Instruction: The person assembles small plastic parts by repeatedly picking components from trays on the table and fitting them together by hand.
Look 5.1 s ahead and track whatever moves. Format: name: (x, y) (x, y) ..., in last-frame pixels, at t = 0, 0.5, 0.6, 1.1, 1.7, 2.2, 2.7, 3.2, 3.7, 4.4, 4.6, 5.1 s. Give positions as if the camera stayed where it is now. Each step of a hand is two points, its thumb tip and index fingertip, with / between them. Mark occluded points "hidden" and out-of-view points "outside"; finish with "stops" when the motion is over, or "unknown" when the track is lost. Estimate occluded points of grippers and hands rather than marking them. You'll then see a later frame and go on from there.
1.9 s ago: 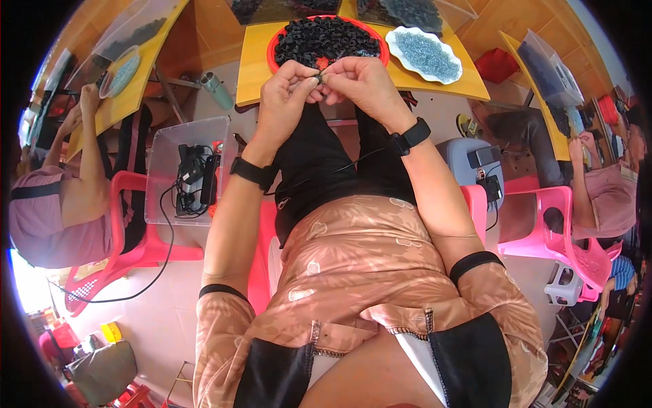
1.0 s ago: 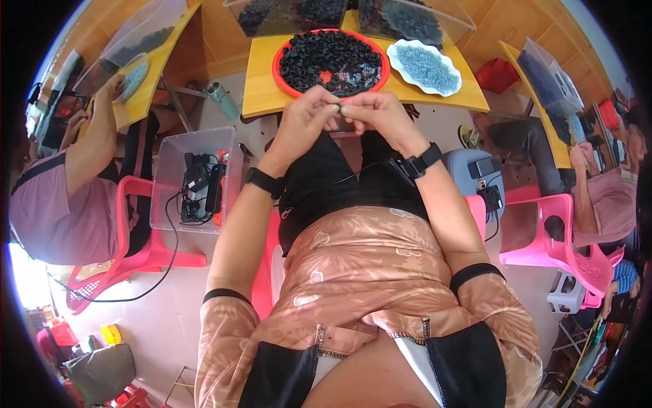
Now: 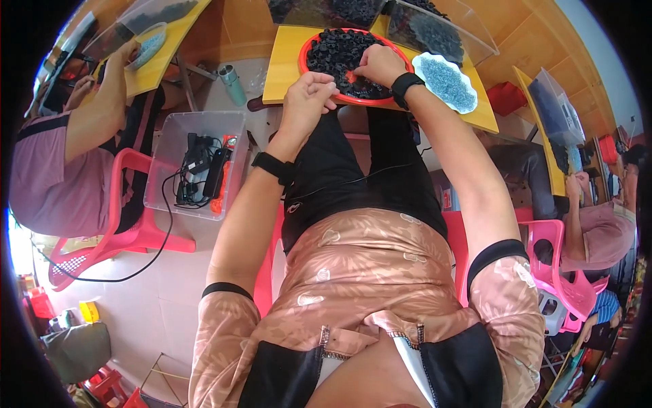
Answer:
small black plastic part: hidden (338, 87) (332, 86) (338, 84) (342, 85) (349, 102) (335, 80) (337, 82) (344, 87) (348, 92) (349, 94) (351, 97)
left hand: (331, 86)/(331, 82) (331, 82)/(334, 81) (328, 80)/(332, 79) (331, 85)/(335, 75) (336, 87)/(339, 78) (344, 100)/(354, 92) (325, 80)/(333, 73) (329, 81)/(336, 74) (333, 88)/(339, 79) (338, 91)/(344, 84) (340, 93)/(347, 85) (345, 95)/(350, 91)
right hand: (357, 70)/(366, 67) (350, 80)/(349, 82) (366, 65)/(364, 63) (371, 69)/(370, 67) (353, 83)/(346, 74) (357, 100)/(353, 86) (363, 66)/(363, 60) (357, 65)/(362, 65) (365, 87)/(353, 77) (362, 96)/(357, 74) stops

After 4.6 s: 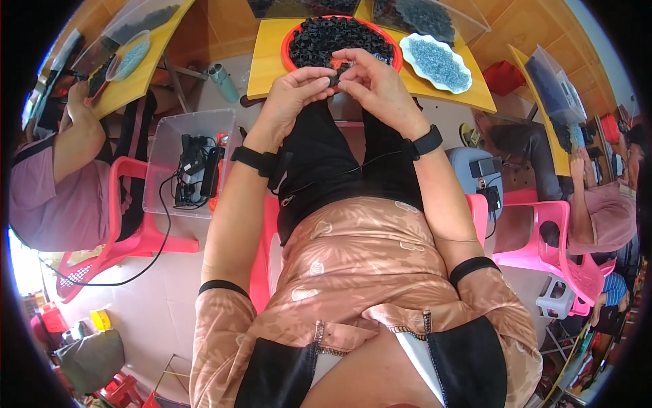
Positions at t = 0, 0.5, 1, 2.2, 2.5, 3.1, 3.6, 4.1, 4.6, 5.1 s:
small black plastic part: (334, 81) (336, 83) (337, 87) (339, 90) (343, 86) (349, 87) (348, 98) hidden hidden hidden
left hand: (325, 80)/(332, 72) (330, 82)/(336, 78) (332, 85)/(337, 81) (334, 87)/(340, 84) (337, 84)/(344, 80) (343, 85)/(350, 79) (344, 92)/(349, 88) (343, 97)/(343, 96) (336, 89)/(337, 90) (333, 71)/(336, 66)
right hand: (345, 85)/(338, 59) (348, 87)/(340, 59) (348, 90)/(340, 61) (349, 91)/(349, 61) (354, 88)/(356, 65) (355, 85)/(353, 85) (355, 98)/(354, 102) (405, 8)/(408, 9) (378, 48)/(382, 46) (346, 71)/(346, 74)

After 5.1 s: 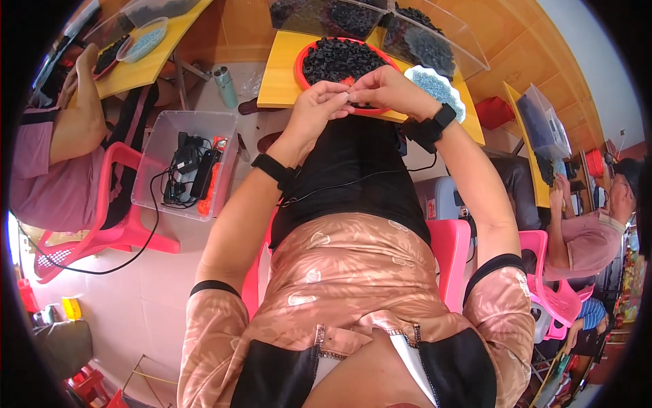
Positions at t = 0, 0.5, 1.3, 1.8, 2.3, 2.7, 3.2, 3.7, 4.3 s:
small black plastic part: (348, 96) (338, 91) (337, 92) (337, 94) (338, 93) (332, 91) (333, 90) (334, 92) (335, 95)
left hand: (344, 93)/(347, 88) (329, 89)/(334, 89) (329, 88)/(333, 88) (333, 91)/(339, 92) (330, 88)/(336, 90) stops
right hand: (356, 94)/(354, 96) (382, 86)/(383, 80) (377, 69)/(376, 69) (345, 88)/(340, 85) (347, 90)/(339, 78) (344, 80)/(339, 66) (362, 72)/(356, 65) (368, 63)/(362, 61) (345, 85)/(343, 82)

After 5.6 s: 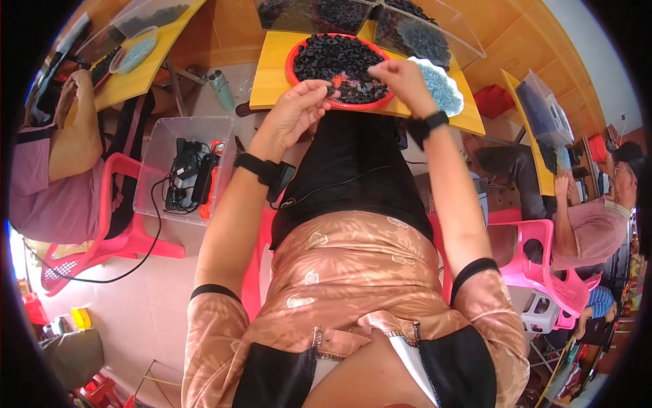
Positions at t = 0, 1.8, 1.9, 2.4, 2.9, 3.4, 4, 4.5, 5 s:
small black plastic part: (330, 91) (335, 95) (334, 94) (332, 97) (334, 101) (338, 100) (348, 104) (348, 119) hidden
left hand: (321, 89)/(327, 86) (328, 95)/(329, 90) (327, 95)/(328, 89) (325, 96)/(327, 91) (328, 100)/(331, 95) (332, 100)/(335, 95) (341, 104)/(345, 99) (345, 117)/(347, 114) (334, 113)/(332, 111)
right hand: (370, 72)/(373, 75) (346, 94)/(342, 98) (345, 93)/(341, 97) (341, 100)/(337, 104) (342, 102)/(338, 106) (347, 100)/(342, 104) (359, 106)/(354, 109) (355, 121)/(353, 124) (419, 38)/(407, 33)

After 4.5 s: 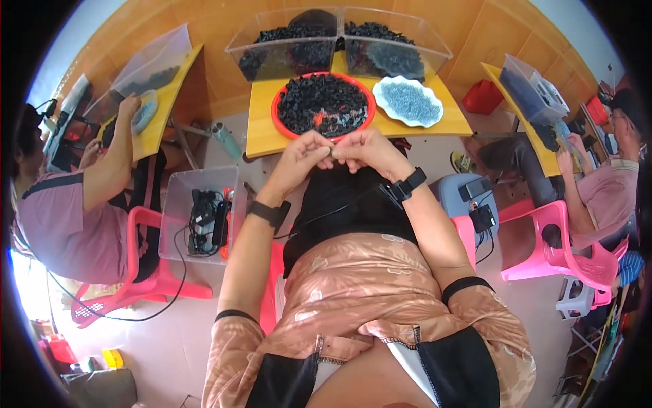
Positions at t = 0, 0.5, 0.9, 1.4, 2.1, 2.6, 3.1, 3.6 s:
left hand: (328, 149)/(330, 147) (321, 147)/(320, 145) (312, 153)/(317, 150) (304, 159)/(314, 153) (300, 159)/(311, 154) (303, 161)/(312, 160) (263, 144)/(272, 141) (249, 142)/(254, 139)
right hand: (337, 152)/(337, 155) (372, 62)/(364, 60) (383, 133)/(379, 136) (396, 137)/(389, 140) (410, 134)/(399, 137) (418, 128)/(406, 130) (418, 129)/(405, 133) (424, 128)/(411, 132)

